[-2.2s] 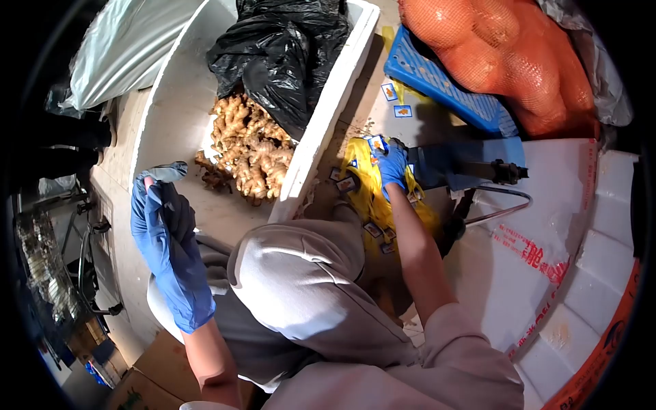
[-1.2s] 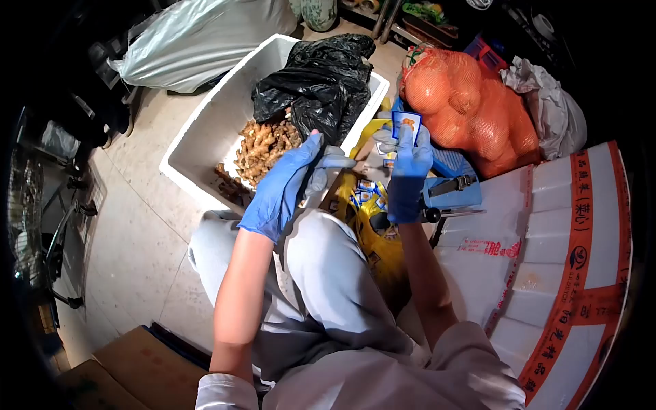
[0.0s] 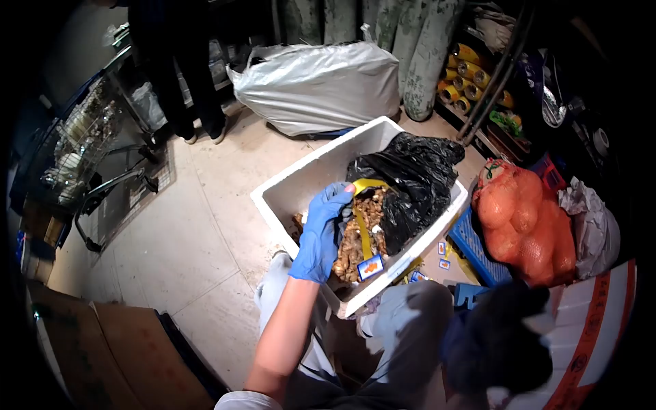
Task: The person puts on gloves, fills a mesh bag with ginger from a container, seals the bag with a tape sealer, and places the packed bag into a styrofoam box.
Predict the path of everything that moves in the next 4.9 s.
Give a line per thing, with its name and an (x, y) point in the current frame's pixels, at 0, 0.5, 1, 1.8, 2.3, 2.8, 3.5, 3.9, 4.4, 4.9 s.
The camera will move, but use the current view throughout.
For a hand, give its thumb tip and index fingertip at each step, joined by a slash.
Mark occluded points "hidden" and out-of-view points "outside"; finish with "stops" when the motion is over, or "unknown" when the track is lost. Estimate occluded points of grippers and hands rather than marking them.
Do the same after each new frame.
yellow mesh bag with label: (361, 215) (399, 200) (359, 226) (386, 225) (378, 219) (368, 214) (359, 233) (372, 215) (352, 227) (365, 216)
left hand: (350, 186)/(350, 190) (386, 217)/(383, 223) (343, 192)/(346, 192) (386, 229)/(375, 234) (384, 215)/(379, 210) (369, 207)/(366, 205) (359, 211)/(360, 211) (365, 197)/(369, 199) (351, 205)/(356, 211) (343, 191)/(348, 199)
right hand: (481, 297)/(486, 262) (405, 186)/(392, 191) (352, 215)/(350, 217) (399, 196)/(392, 191) (378, 196)/(373, 194) (382, 197)/(386, 194) (368, 211)/(367, 212) (379, 207)/(374, 205) (360, 222)/(362, 225) (376, 210)/(372, 208)

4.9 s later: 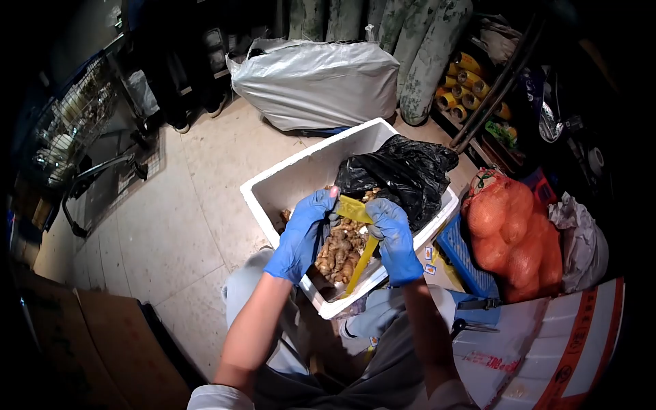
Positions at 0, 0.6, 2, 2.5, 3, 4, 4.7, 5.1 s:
yellow mesh bag with label: (358, 217) (378, 214) (365, 219) (370, 224) (372, 215) (369, 211) (363, 223) (364, 221)
left hand: (337, 190)/(340, 199) (376, 220)/(371, 215) (362, 207)/(366, 204) (366, 207)/(369, 205) (364, 203)/(366, 202) (363, 214)/(362, 210) (357, 204)/(350, 202) (342, 199)/(348, 202)
right hand: (368, 212)/(365, 210) (387, 200)/(384, 202) (369, 216)/(372, 215) (370, 220)/(370, 216) (384, 205)/(377, 203) (386, 201)/(382, 202) (379, 208)/(379, 201) (379, 208)/(372, 203)

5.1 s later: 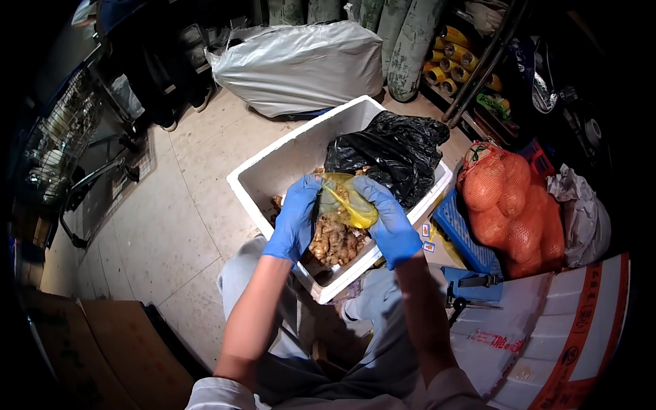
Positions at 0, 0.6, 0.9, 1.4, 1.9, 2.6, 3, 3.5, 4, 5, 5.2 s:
yellow mesh bag with label: (346, 200) (342, 193) (345, 197) (341, 202) (344, 201) (347, 198) (338, 199) (344, 198) (343, 201) (368, 194) (366, 197)
left hand: (322, 179)/(329, 181) (331, 189)/(334, 183) (317, 181)/(327, 173) (327, 188)/(324, 184) (329, 188)/(331, 181) (337, 191)/(339, 184) (320, 190)/(327, 182) (332, 197)/(331, 186) (332, 187)/(338, 179) (340, 182)/(358, 180) (341, 187)/(360, 181)
right hand: (360, 185)/(354, 180) (369, 184)/(359, 175) (364, 188)/(353, 176) (363, 192)/(347, 181) (364, 195)/(356, 185) (367, 195)/(358, 181) (348, 208)/(345, 182) (364, 195)/(353, 183) (341, 200)/(336, 187) (393, 182)/(379, 170) (379, 198)/(372, 178)

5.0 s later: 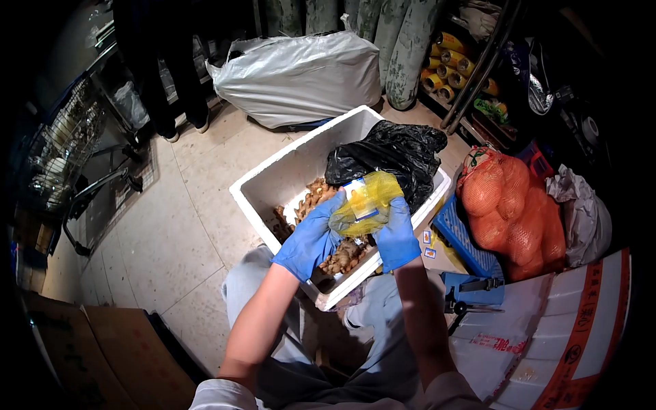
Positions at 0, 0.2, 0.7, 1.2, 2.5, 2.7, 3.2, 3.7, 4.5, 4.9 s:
yellow mesh bag with label: (366, 203) (363, 206) (353, 244) (274, 218) (232, 217) (240, 216) stops
large branched ginger root: (316, 197) (316, 197) (316, 197) (316, 197) (316, 197) (316, 197) (311, 196) (305, 192) (319, 236) (323, 239)
left hand: (338, 192)/(356, 189) (339, 197)/(357, 190) (369, 251)/(378, 230) (285, 161)/(285, 153) (230, 187)/(232, 182) (236, 190)/(238, 183) (226, 192)/(236, 189) (228, 188)/(238, 184) (230, 182)/(238, 172) (230, 187)/(240, 178)
right hand: (389, 191)/(376, 179) (376, 206)/(369, 187) (353, 224)/(339, 212) (294, 293)/(285, 286) (345, 211)/(345, 210) (335, 205)/(333, 202) (324, 203)/(319, 194) (316, 194)/(318, 189) (332, 229)/(345, 232) (314, 215)/(322, 215)

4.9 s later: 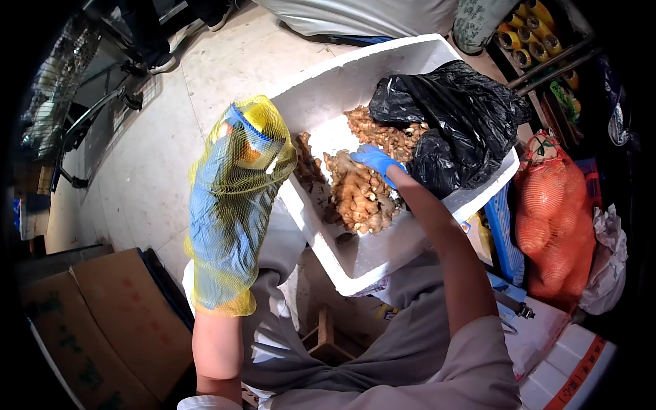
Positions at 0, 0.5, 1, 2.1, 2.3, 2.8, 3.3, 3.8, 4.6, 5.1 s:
yellow mesh bag with label: (238, 195) (235, 206) (281, 242) (322, 245) (314, 251) (337, 331) (338, 312) (340, 303) (347, 271) (327, 213)
large branched ginger root: (355, 189) (356, 188) (506, 125) (447, 201) (460, 212) (422, 336) (413, 354) (434, 345) (458, 304) (382, 101)
left hand: (214, 143)/(239, 119) (221, 132)/(246, 108) (336, 241)/(351, 130) (396, 215)/(396, 156) (392, 220)/(388, 170) (395, 349)/(413, 314) (392, 353)/(409, 322) (383, 363)/(419, 304) (392, 315)/(415, 245) (306, 160)/(333, 117)
right hand: (350, 156)/(359, 157) (349, 155)/(354, 155) (575, 96)/(555, 77) (527, 156)/(522, 134) (531, 193)/(528, 164) (432, 308)/(389, 273) (335, 290)/(329, 287) (375, 253)/(361, 246) (461, 211)/(444, 197) (401, 213)/(368, 186)

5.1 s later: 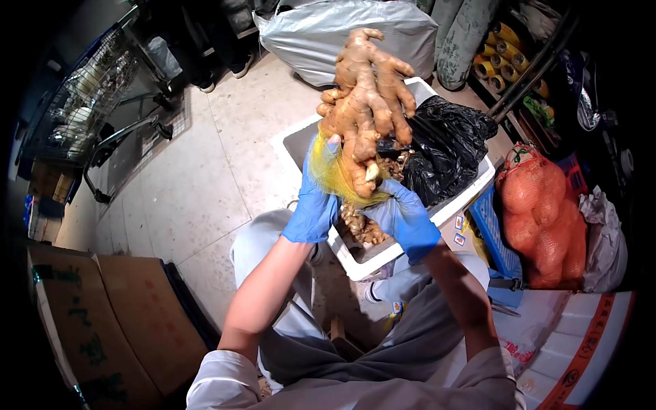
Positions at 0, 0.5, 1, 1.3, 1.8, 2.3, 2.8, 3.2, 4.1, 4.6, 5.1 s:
yellow mesh bag with label: (343, 176) (348, 173) (371, 170) (380, 183) (387, 210) (396, 220) (385, 190) (381, 174) (370, 163) (381, 162) (397, 183)
large branched ginger root: (364, 111) (359, 104) (377, 113) (411, 143) (415, 234) (415, 250) (412, 184) (401, 158) (371, 139) (375, 146) (395, 182)
left hand: (335, 137)/(345, 125) (337, 130)/(327, 122) (349, 142)/(339, 130) (375, 166)/(359, 148) (385, 226)/(389, 203) (386, 236)/(399, 207) (384, 184)/(379, 168) (372, 162)/(367, 159) (340, 145)/(340, 142) (343, 153)/(336, 146) (373, 184)/(364, 173)
right hand: (385, 179)/(366, 168) (385, 177)/(369, 177) (415, 177)/(410, 162) (440, 166)/(441, 153) (423, 174)/(411, 169) (410, 186)/(408, 179) (429, 189)/(429, 173) (417, 178)/(414, 163) (423, 186)/(410, 178) (438, 166)/(439, 159) (451, 172)/(442, 177)

